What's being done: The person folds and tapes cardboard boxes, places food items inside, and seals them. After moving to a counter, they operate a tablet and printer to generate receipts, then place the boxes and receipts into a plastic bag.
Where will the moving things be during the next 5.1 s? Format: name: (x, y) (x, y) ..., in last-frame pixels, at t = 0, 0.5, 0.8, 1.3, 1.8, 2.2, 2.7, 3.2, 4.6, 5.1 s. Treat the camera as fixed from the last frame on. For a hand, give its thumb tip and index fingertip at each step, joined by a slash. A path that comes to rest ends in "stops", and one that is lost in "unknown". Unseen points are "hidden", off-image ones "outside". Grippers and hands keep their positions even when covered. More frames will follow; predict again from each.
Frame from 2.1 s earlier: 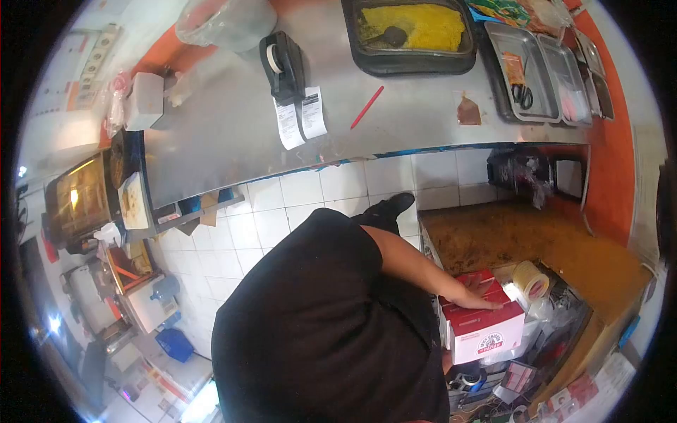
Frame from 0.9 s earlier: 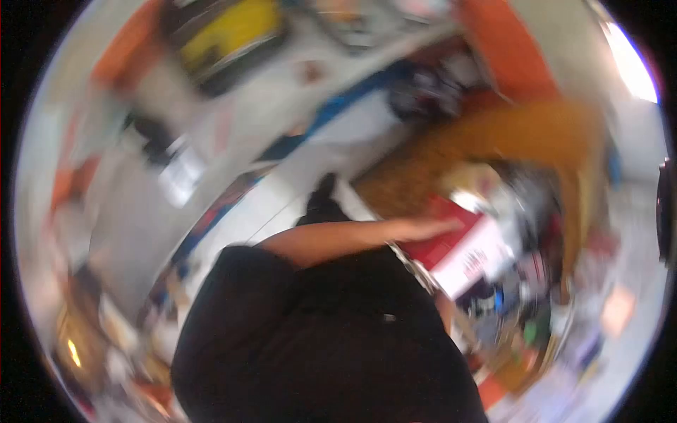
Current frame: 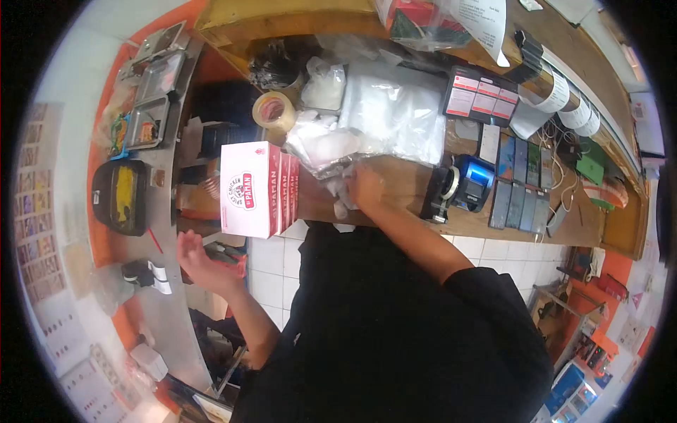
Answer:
large clear plastic bag: (394, 116) (394, 116) (394, 116) (394, 116) (395, 108) (395, 110) (395, 112) (397, 116) (456, 187) (475, 252)
left hand: (188, 250)/(181, 234) (306, 242)/(303, 229) (371, 191)/(370, 180) (332, 147)/(328, 133) (381, 176)/(385, 165) (385, 140)/(384, 131) (392, 135)/(387, 124) (390, 125)/(386, 126) (385, 166)/(387, 164) (380, 226)/(388, 226)
right hand: (348, 175)/(360, 174) (337, 138)/(335, 119) (388, 149)/(386, 136) (376, 137)/(374, 126) (399, 131)/(399, 131) (400, 109)/(402, 107) (406, 109)/(407, 108) (397, 149)/(402, 140) (554, 198)/(553, 194) (546, 281)/(545, 280)

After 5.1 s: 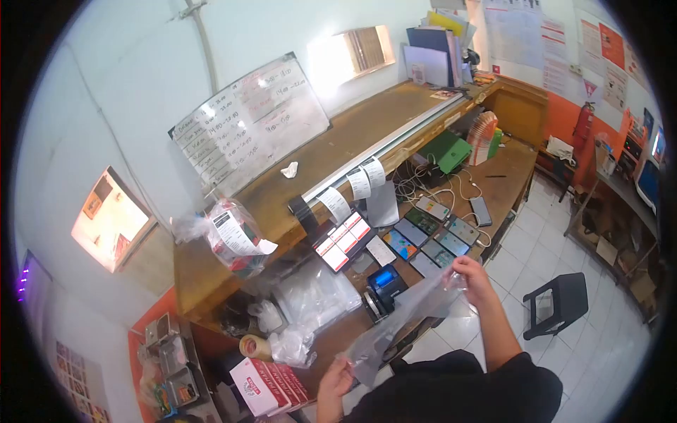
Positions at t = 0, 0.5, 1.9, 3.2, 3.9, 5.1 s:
red and white food box: (254, 387) (254, 387) (254, 387) (254, 387) (254, 387) (350, 362)
large clear plastic bag: (407, 317) (416, 349) (516, 219) (466, 328) (374, 387) (294, 382)
left hand: (336, 360)/(343, 357) (436, 351)/(436, 352) (489, 269)/(487, 264) (424, 392)/(419, 387) outside (299, 374)/(307, 379)
right hand: (453, 268)/(452, 269) (427, 352)/(430, 350) (521, 180)/(520, 178) (496, 289)/(487, 288) (388, 319)/(367, 311) (330, 359)/(333, 362)

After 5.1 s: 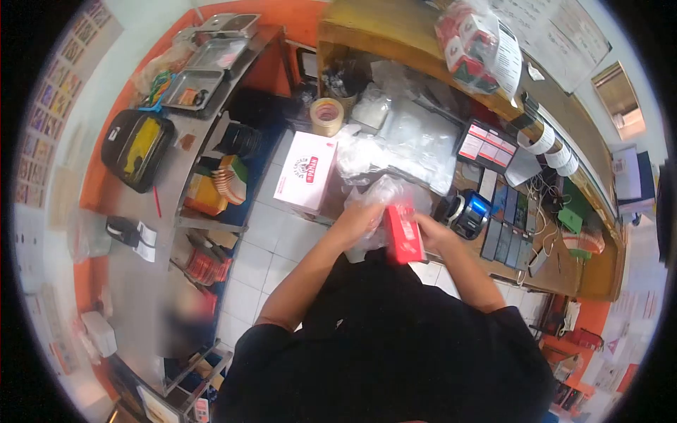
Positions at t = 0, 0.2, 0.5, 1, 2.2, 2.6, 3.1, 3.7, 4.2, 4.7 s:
red and white food box: (404, 233) (417, 193) (393, 218) (399, 213) (400, 203) (400, 203) (400, 203) hidden hidden hidden
red and white food box: (306, 170) (306, 170) (306, 170) (306, 170) (396, 236) (366, 213) stops
red and white food box: (309, 178) (309, 178) (309, 178) (309, 178) (309, 178) (309, 178) (309, 171) (384, 206) (412, 201) (411, 202)
large clear plastic bag: (379, 208) (392, 211) (384, 216) (376, 218) (380, 209) (384, 210) (386, 206) (388, 211) (392, 210) (393, 206)
left hand: (383, 203)/(382, 214) (368, 224)/(369, 210) (342, 211)/(335, 208) (341, 222)/(337, 218) (339, 218)/(331, 218) (339, 219)/(329, 213) (352, 239)/(346, 227) (353, 220)/(355, 217) (358, 227)/(351, 234) (364, 245)/(357, 241)
right hand: (404, 215)/(393, 215) (421, 184)/(415, 183) (387, 229)/(418, 196) (382, 217)/(419, 191) (394, 237)/(385, 209) (351, 223)/(367, 191) (285, 181)/(328, 155) (379, 216)/(387, 179) (379, 207)/(393, 182) (288, 191)/(326, 167)

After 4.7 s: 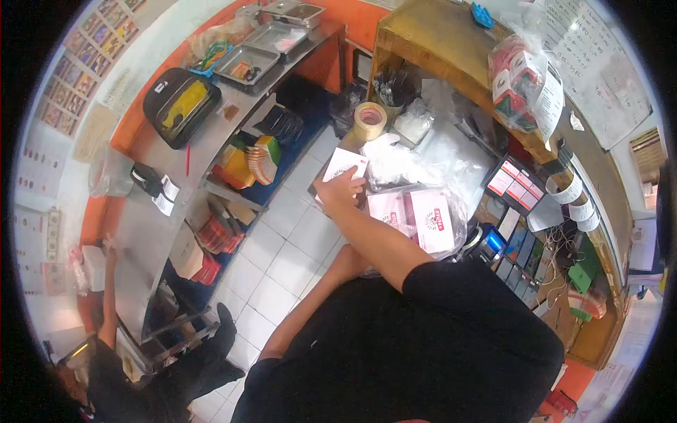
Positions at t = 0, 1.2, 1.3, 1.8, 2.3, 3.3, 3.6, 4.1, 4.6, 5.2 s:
red and white food box: (343, 174) (394, 219) stops
large clear plastic bag: (413, 222) (399, 233) (403, 227) (403, 227) (403, 227) (403, 227) (403, 227) (403, 227) (403, 227) (413, 218)
clear packet of white plastic disposables: (389, 160) (389, 160) (389, 160) (390, 157) (387, 155) (375, 160) (382, 160) (384, 158) (374, 161) (374, 161)
thin clear plastic gloves: hidden hidden hidden (446, 162) (423, 157) (427, 156) (434, 164) (445, 170) (440, 167) (370, 205)
left hand: (376, 251)/(370, 245) (360, 240)/(358, 226) (349, 208)/(344, 202) (375, 160)/(370, 163) (372, 150)/(369, 142) (374, 168)/(375, 166) (388, 159)/(387, 158) (410, 136)/(411, 135) (433, 183)/(437, 151) (390, 216)/(378, 188)
right hand: (317, 182)/(358, 168) (398, 154)/(396, 148) (389, 155)/(389, 149) (464, 166)/(464, 164) (441, 160)/(436, 152) (442, 155)/(442, 150) (453, 168)/(454, 164) (466, 179)/(468, 174) (452, 177)/(449, 169) (361, 227)/(350, 221)

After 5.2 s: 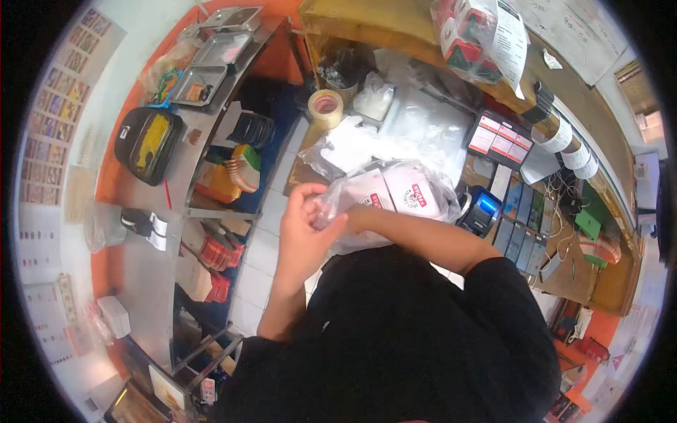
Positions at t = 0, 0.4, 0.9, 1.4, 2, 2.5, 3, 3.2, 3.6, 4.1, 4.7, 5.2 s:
large clear plastic bag: (389, 201) (390, 203) (410, 206) (388, 207) (384, 205) (386, 201) (388, 202) (389, 205) (391, 205) (384, 214) (383, 217) (364, 217)
left hand: (343, 216)/(324, 189) (347, 237)/(324, 184) (394, 234)/(398, 179) (401, 225)/(402, 202) (398, 213)/(393, 194) (414, 204)/(404, 179) (398, 210)/(391, 192) (397, 208)/(391, 192) (399, 208)/(392, 197) (407, 209)/(399, 205) (405, 211)/(401, 207) (394, 210)/(391, 205)
right hand: (332, 224)/(322, 219) (450, 196)/(454, 191) (475, 204)/(471, 189) (395, 228)/(394, 188) (397, 205)/(400, 186) (397, 199)/(398, 184) (384, 213)/(383, 198) (401, 221)/(402, 197) (463, 204)/(466, 171) (431, 137)/(426, 128) (372, 87)/(371, 90) (386, 83)/(389, 78)

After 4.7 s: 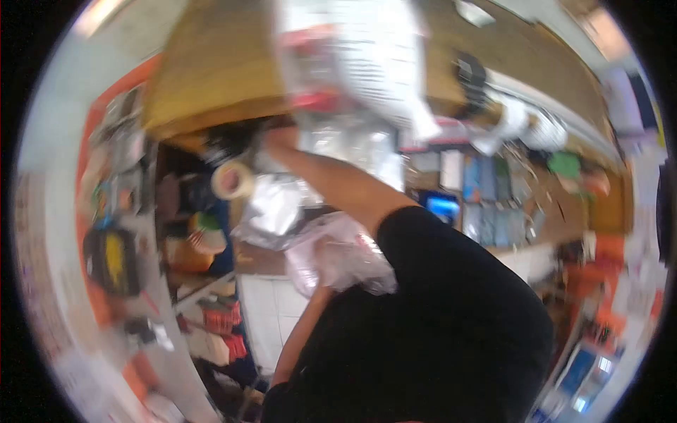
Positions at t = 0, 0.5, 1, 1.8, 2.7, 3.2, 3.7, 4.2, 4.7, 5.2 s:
large clear plastic bag: (338, 254) (327, 261) (338, 254) (334, 244) (363, 265) (342, 254) (337, 259) (321, 263) (325, 263) (326, 267)
left hand: (352, 254)/(346, 250) (342, 255)/(337, 250) (345, 255)/(340, 248) (339, 248)/(337, 241) (363, 264)/(354, 254) (342, 259)/(340, 238) (338, 256)/(332, 251) (332, 276)/(328, 272) (339, 272)/(339, 267) (341, 267)/(340, 261)
right hand: (270, 131)/(272, 133) (276, 131)/(280, 121) (352, 140)/(349, 129) (414, 250)/(415, 237) (398, 255)/(398, 244) (333, 233)/(333, 226) (335, 268)/(332, 253) (346, 251)/(333, 237) (343, 237)/(341, 241) (349, 248)/(351, 235)

